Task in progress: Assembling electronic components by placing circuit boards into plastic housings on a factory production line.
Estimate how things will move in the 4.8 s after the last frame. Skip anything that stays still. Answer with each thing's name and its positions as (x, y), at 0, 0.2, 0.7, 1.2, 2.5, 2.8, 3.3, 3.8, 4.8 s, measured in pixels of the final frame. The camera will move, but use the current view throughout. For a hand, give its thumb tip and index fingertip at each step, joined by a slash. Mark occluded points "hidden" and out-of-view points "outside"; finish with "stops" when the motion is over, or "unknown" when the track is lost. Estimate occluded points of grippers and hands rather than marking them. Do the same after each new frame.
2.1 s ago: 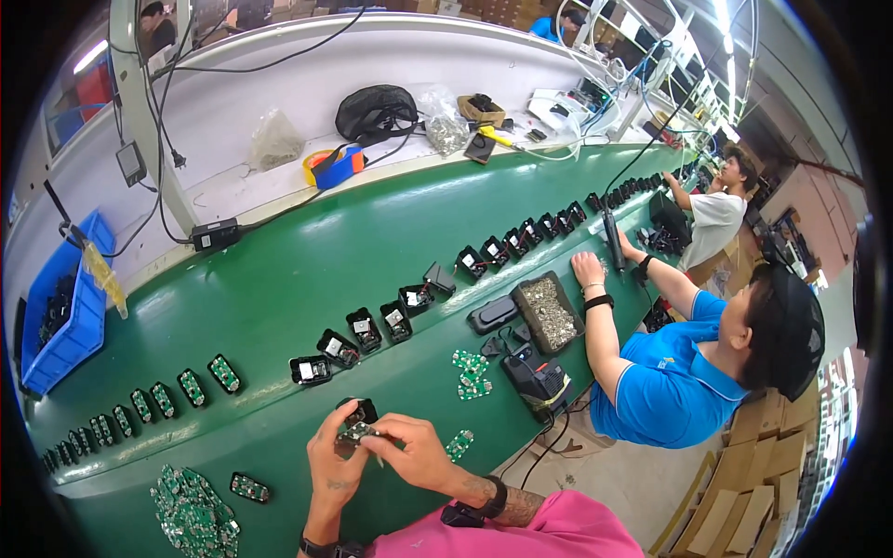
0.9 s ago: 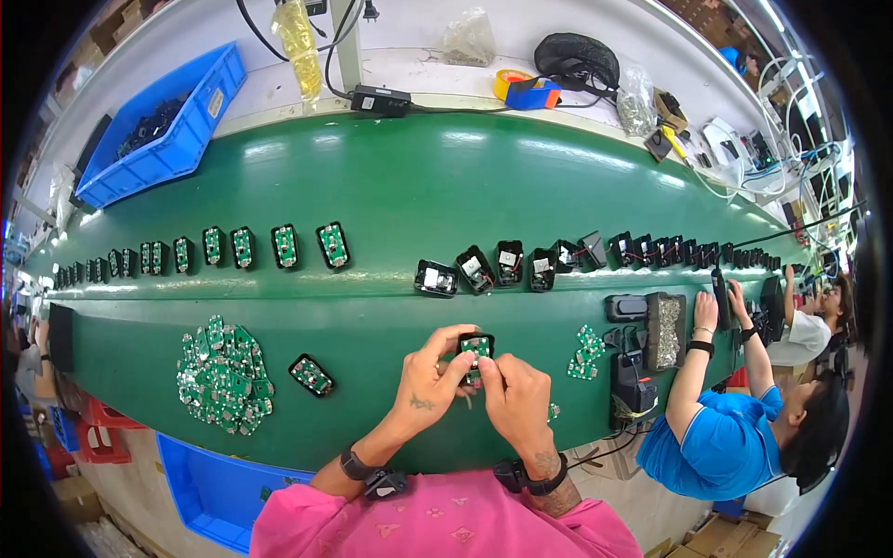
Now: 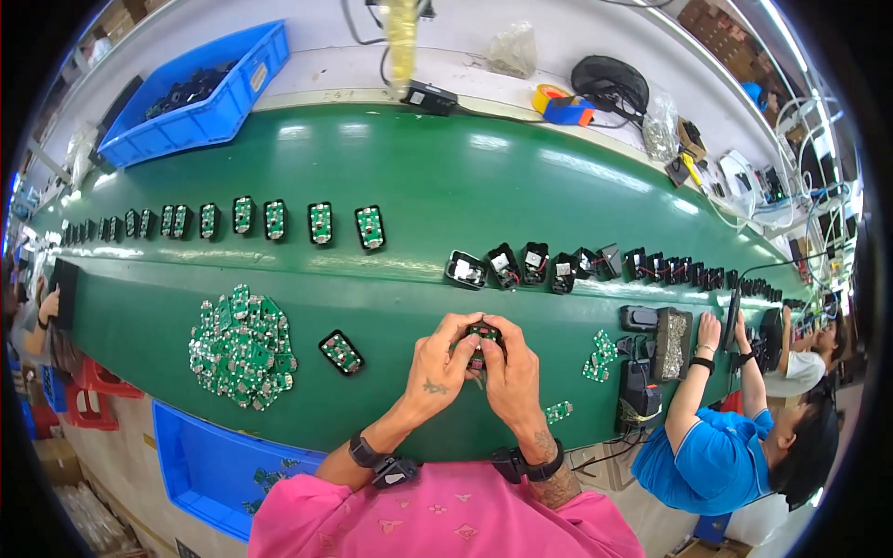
black plastic housing: (481, 343) (443, 318) (422, 243) (382, 236) stops
green circuit board: (481, 342) (443, 317) (422, 243) (382, 235) stops
black plastic housing: (466, 269) (466, 269) (453, 272) (483, 374) (535, 433) (536, 421) (542, 387) (540, 390) (532, 354)
green circuit board: (558, 412) (558, 412) (558, 412) (558, 412) (557, 402) (553, 396) (542, 394) (536, 389) (528, 374)
left hand: (473, 337)/(478, 318) (430, 310)/(430, 291) (412, 234)/(405, 213) (483, 396)/(496, 356) (552, 417)/(537, 438) (552, 403)/(542, 425) (542, 403)/(547, 370) (533, 401)/(546, 375) (519, 382)/(542, 348)
right hand: (488, 342)/(488, 318) (448, 313)/(446, 293) (452, 289)/(468, 262) (483, 383)/(496, 374) (564, 413)/(570, 403) (558, 412)/(567, 402) (552, 415)/(552, 401) (547, 394)/(543, 385) (532, 387)/(536, 388)

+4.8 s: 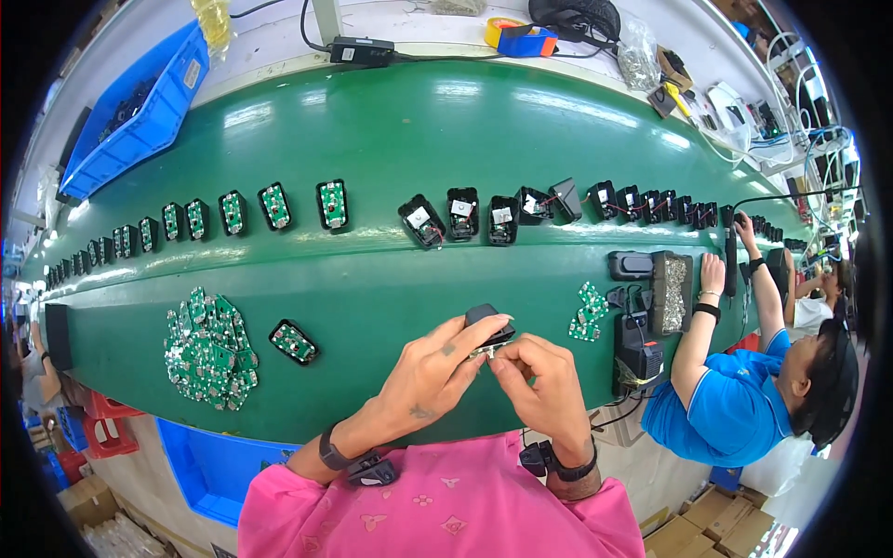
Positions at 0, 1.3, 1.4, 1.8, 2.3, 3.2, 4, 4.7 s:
black plastic housing: (488, 325) (478, 333) (475, 332) (477, 331) (483, 328) (440, 319) (357, 206) (357, 206)
green circuit board: (487, 349) (500, 330) (500, 337) (493, 350) (481, 348) (440, 317) (357, 204) (357, 204)
black plastic housing: (421, 220) (421, 220) (421, 220) (421, 220) (421, 220) (421, 220) (460, 310) (436, 338)
left hand: (479, 358)/(500, 317) (473, 351)/(476, 298) (471, 352)/(474, 297) (472, 348)/(475, 306) (457, 348)/(484, 299) (432, 310)/(439, 286) (360, 196)/(344, 167) (467, 374)/(470, 330)
right hand: (496, 362)/(501, 363) (503, 321)/(502, 302) (491, 328)/(491, 313) (500, 344)/(498, 357) (491, 338)/(498, 350) (449, 311)/(447, 277) (453, 331)/(474, 302) (461, 368)/(464, 328)

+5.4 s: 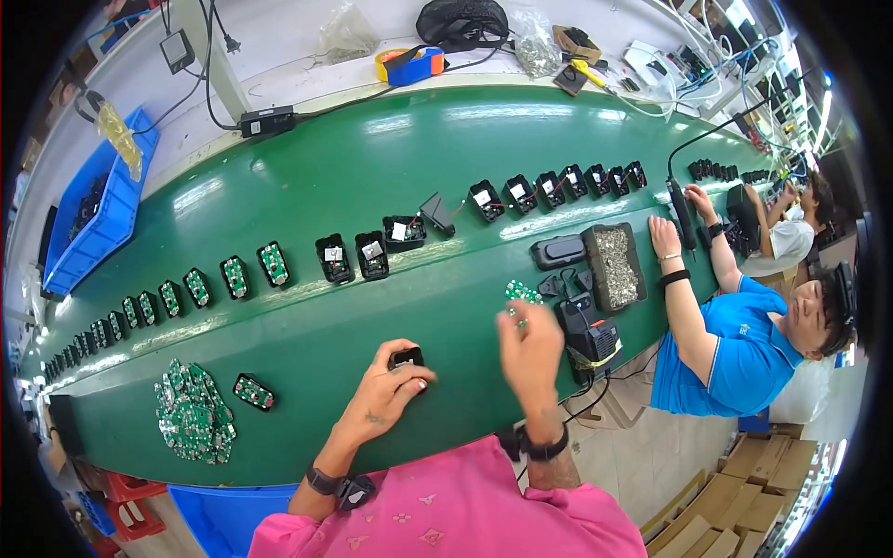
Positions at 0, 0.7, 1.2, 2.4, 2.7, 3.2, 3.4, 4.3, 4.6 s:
black plastic housing: (407, 368) (444, 373) (430, 366) (430, 356) (433, 358) (431, 358) (427, 356) (417, 349) (419, 357)
green circuit board: (491, 339) (454, 368) (442, 372) (433, 366) (435, 370) (435, 370) (433, 362) (424, 377) (419, 361)
left hand: (422, 384)/(427, 379) (451, 381)/(454, 382) (450, 397)/(446, 358) (432, 375)/(432, 329) (433, 380)/(440, 333) (433, 381)/(442, 336) (431, 373)/(429, 330) (412, 364)/(421, 332) (411, 371)/(413, 333)
right hand: (504, 319)/(514, 302) (476, 358)/(477, 342) (453, 370)/(457, 357) (452, 371)/(456, 371) (453, 379)/(459, 379) (450, 379)/(457, 380) (443, 370)/(448, 370) (436, 374)/(443, 389) (428, 363)/(441, 374)

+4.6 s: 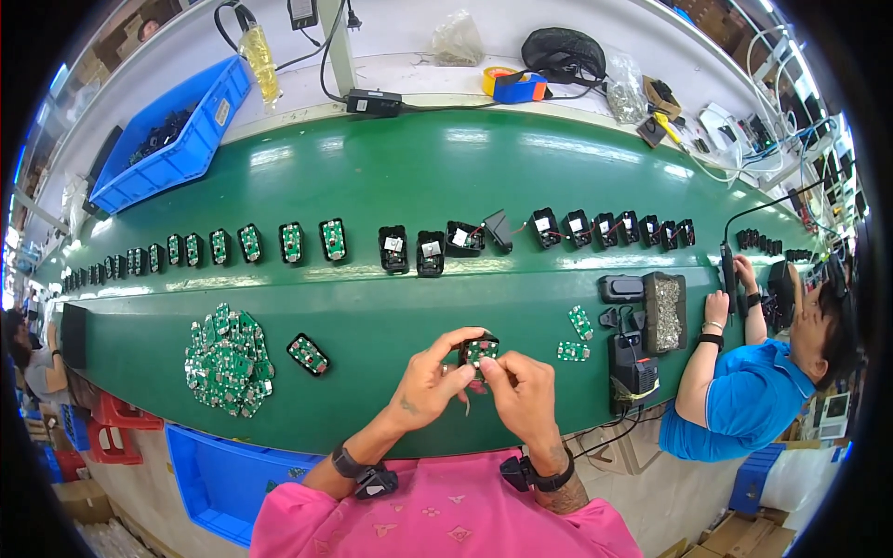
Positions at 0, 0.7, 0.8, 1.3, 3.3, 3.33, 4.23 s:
black plastic housing: (479, 354) (472, 356) (470, 354) (469, 342) (460, 351) (456, 351) (349, 215)
green circuit board: (480, 357) (472, 354) (470, 353) (475, 347) (460, 350) (455, 350) (349, 213)
left hand: (468, 366)/(477, 331) (464, 353)/(473, 331) (463, 352)/(472, 328) (453, 365)/(469, 326) (451, 344)/(457, 329) (446, 343)/(452, 328) (351, 200)/(353, 195)
right hand: (486, 361)/(493, 375) (484, 358)/(485, 336) (480, 358)/(482, 334) (475, 359)/(490, 339) (462, 349)/(463, 319) (458, 347)/(458, 317) (373, 274)/(372, 232)

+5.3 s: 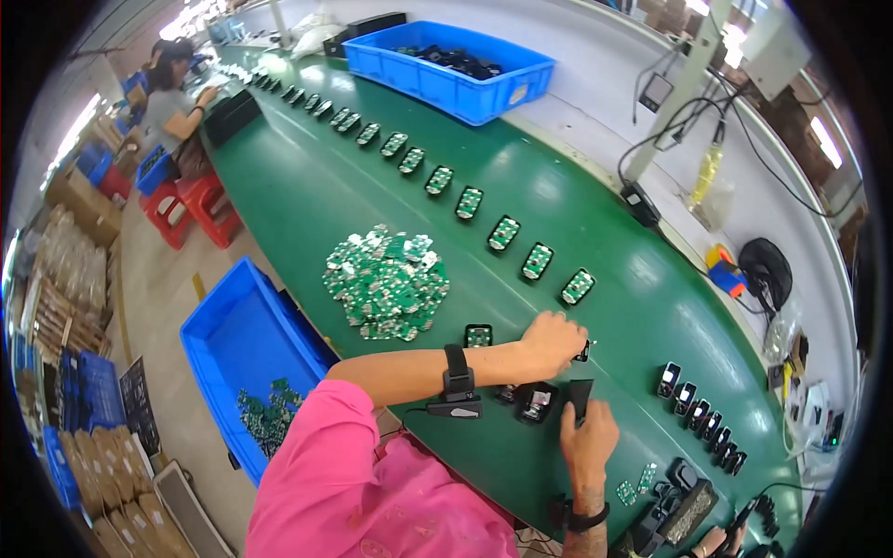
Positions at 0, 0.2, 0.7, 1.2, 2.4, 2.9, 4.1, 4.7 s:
black plastic housing: (505, 392) (505, 392) (498, 367) stops
black plastic housing: (537, 403) (537, 403) (517, 396) hidden (511, 397) stops
black plastic housing: (579, 349) (560, 355) (547, 343) stops
black plastic housing: (578, 399) (537, 375) stops
black housing with green circuit board: (479, 338) (479, 338) hidden hidden (578, 415) (600, 331) (594, 301) (594, 301)
black plastic housing: (668, 379) (668, 379) (668, 379) (668, 379) (668, 379) (668, 379) (652, 365) (572, 474)
left hand: (563, 369)/(570, 339) (560, 362)/(559, 329) (479, 383)/(506, 336) (479, 441)/(502, 388) (564, 409)/(579, 381) (547, 388)/(555, 358) (563, 512)/(575, 512) (537, 501)/(581, 466)
right hand: (571, 407)/(586, 411) (570, 414)/(596, 399) (488, 388)/(533, 352) (472, 406)/(496, 376) (585, 408)/(573, 392) (608, 331)/(609, 323) (637, 362)/(655, 373) (554, 476)/(569, 479)

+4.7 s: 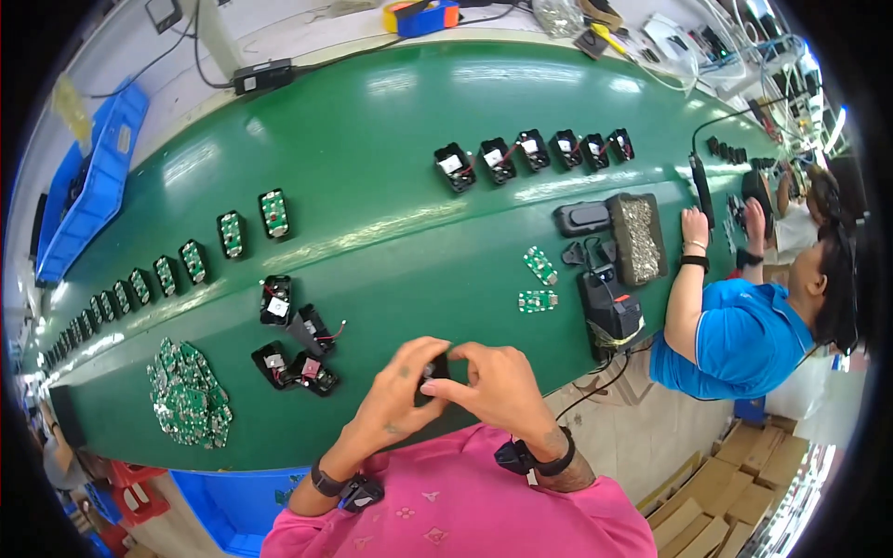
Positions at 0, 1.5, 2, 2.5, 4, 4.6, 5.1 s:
black plastic housing: (433, 377) (432, 365) (431, 375) (411, 396) (439, 366) (420, 323) (430, 322)
green circuit board: (540, 265) (540, 265) (540, 265) (473, 407) (437, 364) (439, 341) (444, 346)
left hand: (454, 407)/(448, 344) (413, 347)/(421, 356) (408, 351)/(416, 358) (403, 368)/(416, 378) (443, 370)/(446, 332) (427, 350)/(434, 305) (432, 357)/(450, 316)
right hand: (431, 383)/(458, 360) (544, 396)/(553, 393) (528, 359)/(551, 325) (465, 443)/(464, 414) (459, 365)/(447, 355) (449, 359)/(451, 357) (454, 357)/(459, 357)

